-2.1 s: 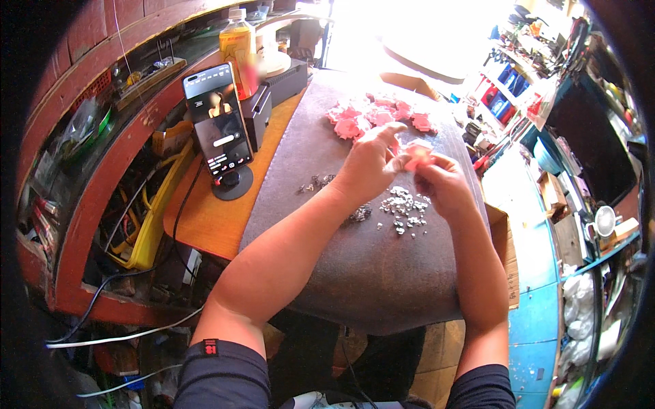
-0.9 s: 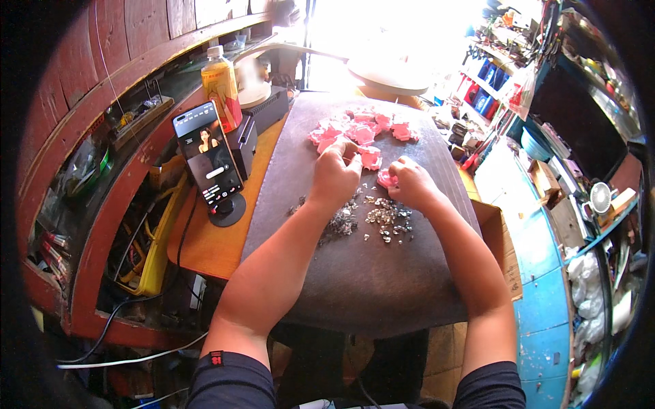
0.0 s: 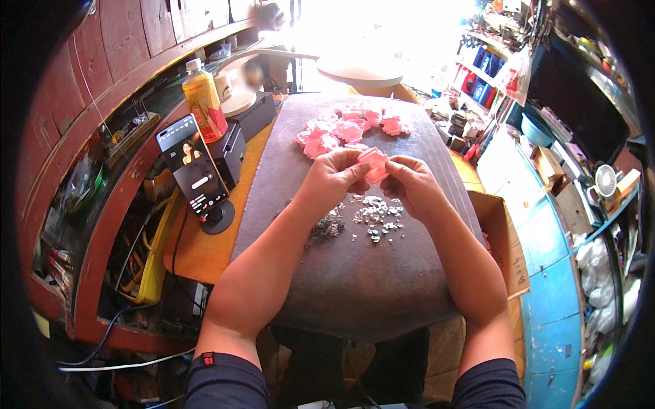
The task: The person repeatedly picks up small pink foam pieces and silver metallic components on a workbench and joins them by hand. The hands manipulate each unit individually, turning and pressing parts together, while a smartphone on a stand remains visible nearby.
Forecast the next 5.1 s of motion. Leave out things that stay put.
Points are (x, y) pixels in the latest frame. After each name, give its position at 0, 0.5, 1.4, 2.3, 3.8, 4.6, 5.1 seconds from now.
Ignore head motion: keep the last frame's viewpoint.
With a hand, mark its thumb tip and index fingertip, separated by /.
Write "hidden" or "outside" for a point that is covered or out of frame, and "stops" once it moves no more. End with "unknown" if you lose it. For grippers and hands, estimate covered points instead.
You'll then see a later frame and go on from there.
pink foam piece: (374, 166) (366, 170) (362, 165) (362, 169) (370, 193) (370, 195) (367, 171)
small silver metal component: hidden hidden hidden (392, 168) (376, 171) (380, 177) (383, 174)
left hand: (367, 164)/(369, 160) (365, 166)/(364, 157) (363, 158)/(363, 153) (364, 163)/(362, 156) (375, 174)/(380, 177) (371, 182)/(376, 177) (361, 170)/(362, 154)
right hand: (387, 161)/(381, 169) (382, 163)/(375, 173) (382, 198)/(385, 196) (394, 174)/(390, 170) (381, 172)/(377, 169) (387, 181)/(386, 178) (389, 177)/(391, 176)

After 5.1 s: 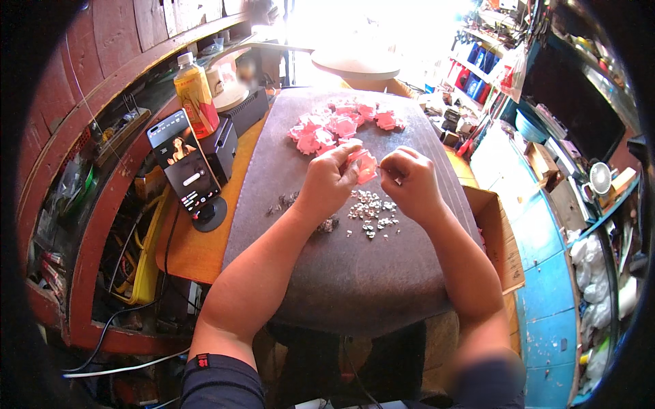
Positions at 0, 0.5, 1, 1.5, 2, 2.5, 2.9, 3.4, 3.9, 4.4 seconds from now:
pink foam piece: (362, 166) (364, 164) (366, 166) (368, 172) (360, 167) (361, 167) (364, 168) (329, 142) (354, 192) hidden
left hand: (356, 165)/(357, 149) (358, 164)/(358, 147) (358, 165)/(360, 149) (365, 173)/(364, 155) (362, 174)/(358, 151) (364, 174)/(359, 151) (366, 173)/(361, 155) (335, 137)/(329, 123) (364, 177)/(360, 172) (361, 182)/(360, 176)
right hand: (384, 172)/(386, 170) (382, 175)/(385, 172) (380, 175)/(385, 174) (377, 176)/(385, 172) (372, 170)/(367, 169) (372, 171)/(369, 169) (373, 176)/(368, 172) (344, 181)/(342, 180) (364, 167)/(360, 167) (367, 173)/(368, 177)

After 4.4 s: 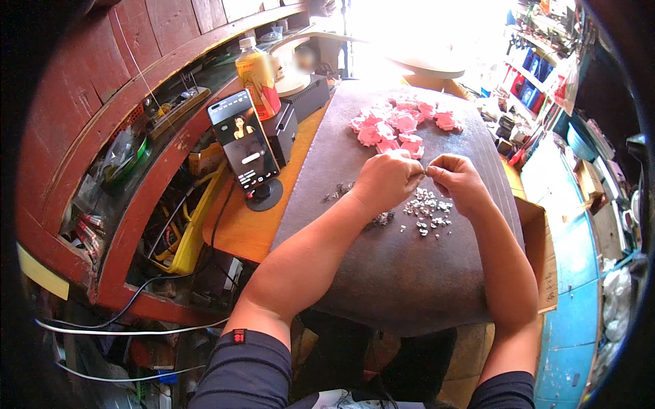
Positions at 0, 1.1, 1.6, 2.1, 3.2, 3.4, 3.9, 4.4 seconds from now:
pink foam piece: hidden (416, 177) (419, 163) (419, 155) hidden hidden hidden hidden
left hand: (420, 179)/(418, 173) (419, 160)/(421, 153) (418, 155)/(421, 144) (420, 161)/(420, 141) (390, 139)/(387, 125) (394, 140)/(389, 128) (399, 140)/(397, 131) (406, 145)/(402, 137)
right hand: (425, 171)/(426, 174) (422, 176)/(427, 177) (432, 162)/(430, 167) (429, 159)/(424, 166) (412, 156)/(432, 145) (405, 153)/(429, 138) (420, 157)/(422, 148) (423, 171)/(426, 167)

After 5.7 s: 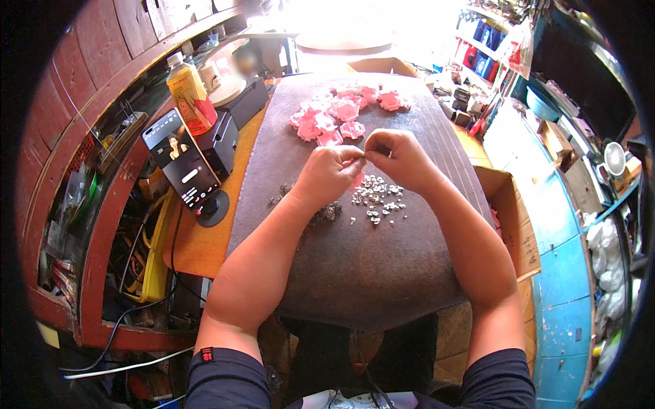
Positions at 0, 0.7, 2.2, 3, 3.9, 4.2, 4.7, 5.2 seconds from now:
pink foam piece: (356, 179) (355, 158) (354, 153) (354, 151) (353, 149) (353, 149) (352, 148) (329, 129)
left hand: (361, 161)/(362, 157) (354, 145)/(355, 137) (359, 150)/(359, 134) (360, 154)/(361, 134) (356, 153)/(360, 131) (357, 152)/(360, 132) (358, 151)/(360, 131) (335, 129)/(324, 114)
right hand: (366, 152)/(366, 153) (361, 156)/(367, 157) (363, 147)/(364, 152) (364, 147)/(364, 151) (361, 146)/(361, 153) (362, 147)/(361, 153) (361, 147)/(361, 153) (341, 182)/(348, 181)

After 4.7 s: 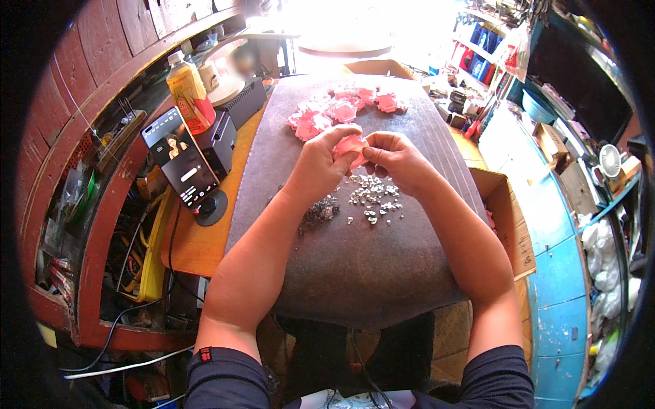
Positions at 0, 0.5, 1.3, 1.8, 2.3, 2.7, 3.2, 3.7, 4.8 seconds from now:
pink foam piece: (350, 149) (328, 130) (351, 177) (353, 161) (353, 154) (350, 150) (355, 149) (353, 143) (513, 246)
small metal spring: hidden hidden (359, 154) (367, 142) hidden hidden hidden hidden hidden
left hand: (356, 152)/(358, 133) (334, 130)/(323, 115) (360, 161)/(357, 157) (350, 151)/(356, 143) (346, 150)/(354, 137) (344, 143)/(350, 132) (347, 140)/(352, 130) (354, 149)/(355, 128) (311, 126)/(310, 120)
right hand: (360, 148)/(359, 154) (339, 183)/(345, 182) (360, 153)/(360, 156) (368, 144)/(368, 145) (358, 160)/(362, 159) (360, 156)/(361, 156) (367, 142)/(368, 144) (358, 153)/(357, 155) (355, 139)/(360, 140)

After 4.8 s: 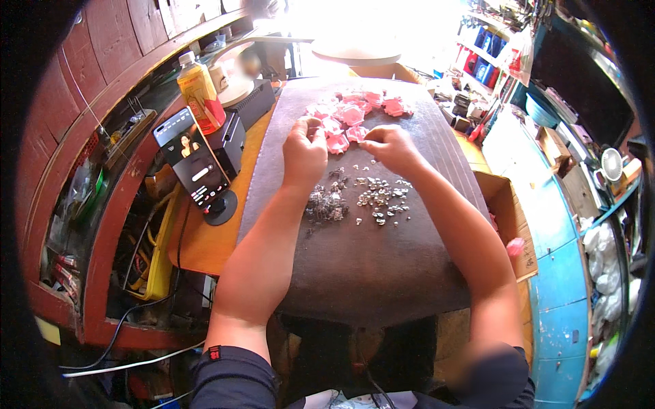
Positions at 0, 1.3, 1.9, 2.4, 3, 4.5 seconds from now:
pink foam piece: (337, 143) (331, 134) (336, 141) (347, 159) (362, 181) (366, 158)
left hand: (318, 129)/(317, 123) (337, 134)/(331, 118) (342, 139)/(336, 126) (363, 157)/(359, 154) (371, 165)/(372, 169) (366, 164)/(367, 150)
right hand: (361, 141)/(365, 143) (359, 161)/(362, 162) (360, 163)/(361, 164) (367, 149)/(368, 150) (375, 161)/(373, 160) (374, 163)/(379, 159)

